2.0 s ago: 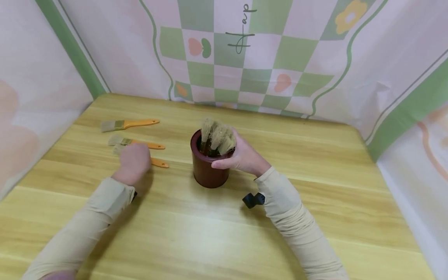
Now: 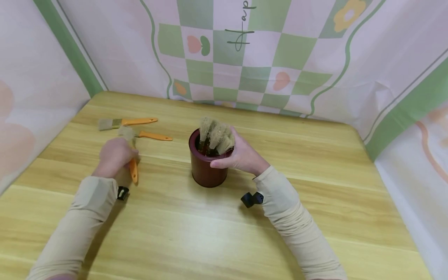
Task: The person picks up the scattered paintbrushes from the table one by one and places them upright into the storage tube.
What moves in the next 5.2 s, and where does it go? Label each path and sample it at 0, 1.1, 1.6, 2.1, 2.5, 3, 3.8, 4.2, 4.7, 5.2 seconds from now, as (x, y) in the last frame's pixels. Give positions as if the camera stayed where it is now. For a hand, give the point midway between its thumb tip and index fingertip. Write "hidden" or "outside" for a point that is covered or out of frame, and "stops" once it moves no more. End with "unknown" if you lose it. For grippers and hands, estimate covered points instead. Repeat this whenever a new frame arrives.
paintbrush with orange handle: (132, 158) (155, 125) (121, 128) (117, 125) (140, 118) (160, 111) (189, 114) (200, 119) (204, 137) (205, 140)
left hand: (142, 157) (167, 132) (131, 136) (129, 134) (151, 124) (173, 116) (201, 124) (210, 128) (209, 130) (170, 130)

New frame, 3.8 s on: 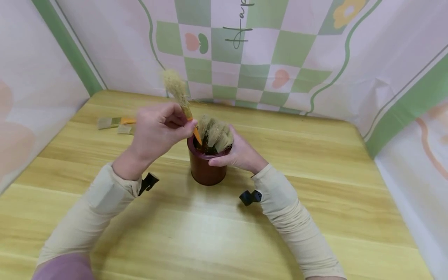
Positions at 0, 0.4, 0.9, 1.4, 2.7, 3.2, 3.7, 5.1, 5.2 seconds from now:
paintbrush with orange handle: (187, 113) (198, 118) (202, 136) (203, 139) (203, 139) (203, 139) (203, 139) hidden hidden
paintbrush with orange handle: (130, 129) (130, 129) (130, 129) (130, 129) (152, 137) (146, 149) (169, 148) (203, 109) (204, 109)
left hand: (198, 123) (207, 127) (207, 129) (168, 129) (156, 135) (158, 149) (177, 147) (209, 122) (211, 123)

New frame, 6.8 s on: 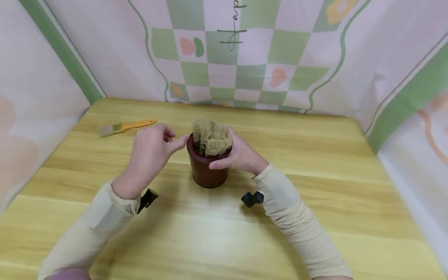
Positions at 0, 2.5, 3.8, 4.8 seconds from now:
wide paintbrush with orange handle: (127, 126) (149, 125) (181, 109) (192, 115)
left hand: (190, 138) (161, 122) (195, 121) (203, 125)

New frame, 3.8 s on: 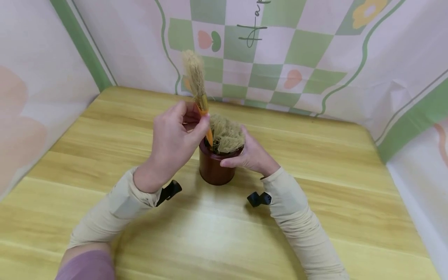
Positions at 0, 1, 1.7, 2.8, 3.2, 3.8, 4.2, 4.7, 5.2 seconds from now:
wide paintbrush with orange handle: (202, 103) (210, 111) (212, 115) (212, 138) stops
left hand: (214, 116) (221, 121) (221, 124) (215, 144) (215, 144) (214, 147) (203, 145) (197, 152) (198, 147)
right hand: (232, 142) (232, 141) (233, 142) (233, 142) (234, 144) (234, 142) (241, 140) (244, 144) (244, 150)

